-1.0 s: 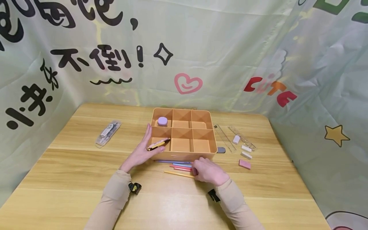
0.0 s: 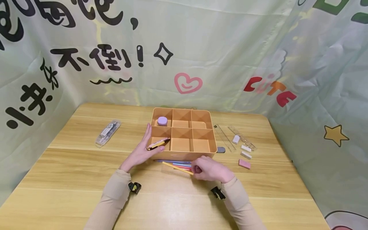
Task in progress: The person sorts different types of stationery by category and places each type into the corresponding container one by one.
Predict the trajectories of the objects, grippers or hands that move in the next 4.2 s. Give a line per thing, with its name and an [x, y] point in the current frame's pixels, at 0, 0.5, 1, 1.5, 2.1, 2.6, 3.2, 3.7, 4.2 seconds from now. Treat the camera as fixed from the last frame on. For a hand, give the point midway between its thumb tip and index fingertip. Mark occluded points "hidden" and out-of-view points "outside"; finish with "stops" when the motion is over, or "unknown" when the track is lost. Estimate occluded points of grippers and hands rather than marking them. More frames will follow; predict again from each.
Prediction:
yellow pencil with blue end: [186, 171] [187, 167] [187, 161] [185, 154] [194, 138] [207, 129] [218, 109] [217, 105] [212, 113]
right hand: [198, 176] [197, 173] [196, 168] [197, 158] [207, 143] [218, 133] [230, 107] [226, 100] [220, 107]

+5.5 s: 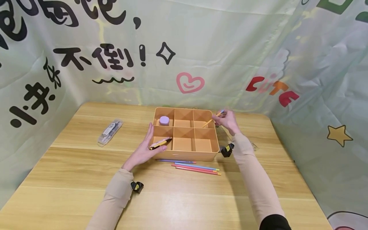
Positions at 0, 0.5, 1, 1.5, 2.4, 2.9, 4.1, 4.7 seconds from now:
right hand: [218, 116] [222, 120] [214, 159] [212, 173] stops

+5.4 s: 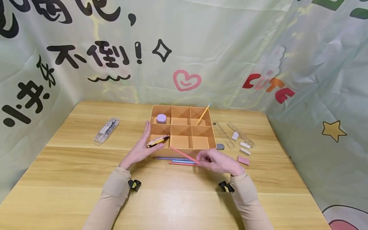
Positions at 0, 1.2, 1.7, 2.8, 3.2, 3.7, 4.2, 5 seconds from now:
red pencil with yellow end: [193, 160] [197, 135] [204, 128] [224, 117] [221, 115] [215, 112] [211, 113] [204, 113]
right hand: [201, 167] [204, 147] [214, 134] [236, 118] [233, 108] [227, 102] [220, 104] [215, 107]

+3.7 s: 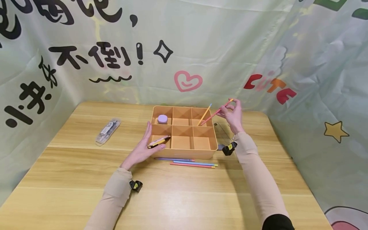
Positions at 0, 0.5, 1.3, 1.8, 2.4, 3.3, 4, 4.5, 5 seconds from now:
red pencil with yellow end: [217, 113] [213, 114] [206, 114] stops
right hand: [228, 103] [221, 105] [216, 108] [218, 124] [211, 142] [204, 173] [202, 171] stops

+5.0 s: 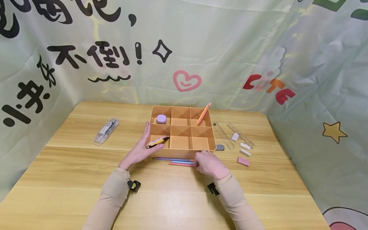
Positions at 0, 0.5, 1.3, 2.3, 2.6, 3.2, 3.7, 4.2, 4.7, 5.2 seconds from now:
red pencil with yellow end: [191, 165] [191, 165] [191, 170] [189, 172] [188, 173] [189, 165] [188, 155] [193, 145] [203, 134] [210, 127]
right hand: [199, 169] [199, 170] [199, 170] [199, 175] [198, 175] [195, 170] [193, 159] [199, 148] [210, 137] [220, 130]

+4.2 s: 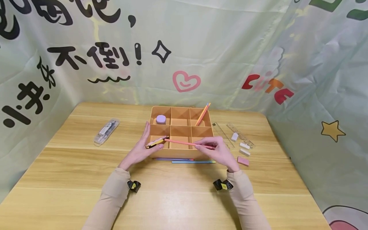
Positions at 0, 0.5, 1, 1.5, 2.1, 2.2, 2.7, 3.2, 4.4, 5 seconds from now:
red pencil with yellow end: [193, 144] [202, 134] [210, 126] [214, 127] [221, 122] [221, 122] [221, 119] [219, 112] [211, 112] [208, 114]
right hand: [198, 147] [210, 136] [220, 129] [226, 126] [231, 122] [231, 122] [231, 116] [231, 107] [219, 105] [216, 109]

